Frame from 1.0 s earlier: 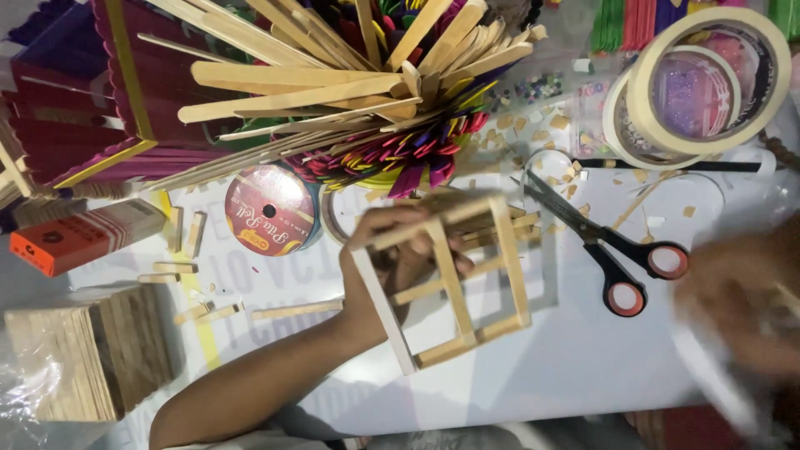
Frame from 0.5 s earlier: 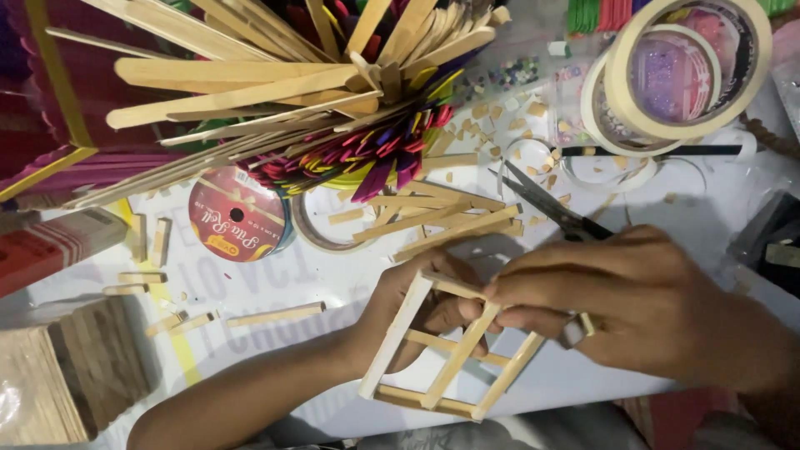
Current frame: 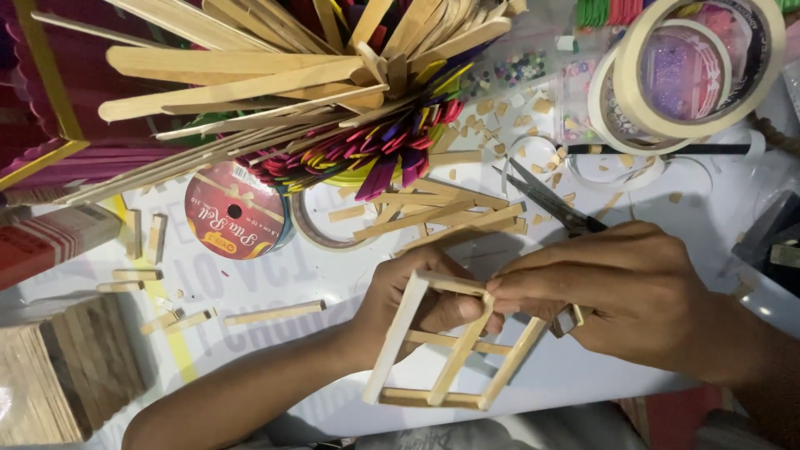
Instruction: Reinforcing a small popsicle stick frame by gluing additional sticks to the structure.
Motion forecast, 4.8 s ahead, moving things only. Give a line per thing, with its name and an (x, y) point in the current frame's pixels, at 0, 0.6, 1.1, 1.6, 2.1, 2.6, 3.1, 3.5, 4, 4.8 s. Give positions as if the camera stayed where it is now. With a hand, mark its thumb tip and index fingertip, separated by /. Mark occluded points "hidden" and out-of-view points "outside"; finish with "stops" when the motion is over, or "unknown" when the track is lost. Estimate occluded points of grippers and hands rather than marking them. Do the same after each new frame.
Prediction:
small popsicle stick frame: (458, 342) (451, 344) (455, 345) (488, 275) (462, 289) (470, 300) (465, 304) (453, 305) (446, 293) (453, 273)
small gold lighter: (568, 320) (578, 299) (598, 295) (671, 219) (637, 258) (653, 282) (587, 325) (565, 323) (626, 302) (623, 273)
left hand: (474, 307)/(466, 300) (477, 328)/(495, 322) (472, 333)/(502, 318) (456, 291)/(456, 284) (441, 312)/(454, 279) (447, 320)/(463, 292) (466, 313)/(463, 293) (446, 309)/(458, 289) (431, 305)/(440, 281) (415, 296)/(415, 275)
right hand: (550, 271)/(498, 291) (511, 325)/(513, 328) (515, 327)/(510, 303) (580, 226)/(583, 213) (567, 264)/(575, 256) (567, 301)/(555, 266) (526, 296)/(515, 269) (524, 291)/(504, 264) (539, 301)/(538, 273) (540, 298)/(545, 271)

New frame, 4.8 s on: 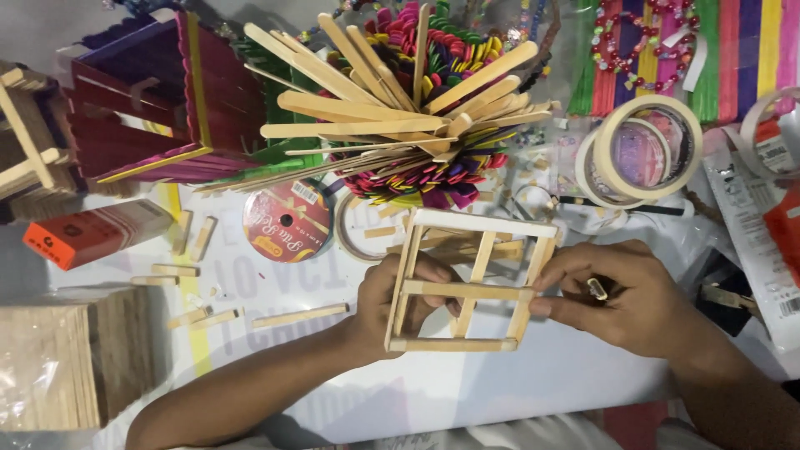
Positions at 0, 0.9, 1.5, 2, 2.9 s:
small popsicle stick frame: (469, 283) (466, 331) (461, 334) (485, 336) (498, 319)
small gold lighter: (596, 289) (576, 312) (566, 325) (584, 319) (641, 233)
left hand: (439, 298)/(440, 281) (466, 303)/(484, 258) (456, 300)/(472, 261) (466, 311)/(486, 288) (470, 286)/(486, 247)
right hand: (534, 307)/(539, 286) (536, 326)/(535, 285) (528, 332)/(506, 285) (539, 325)/(510, 300) (631, 246)/(594, 200)

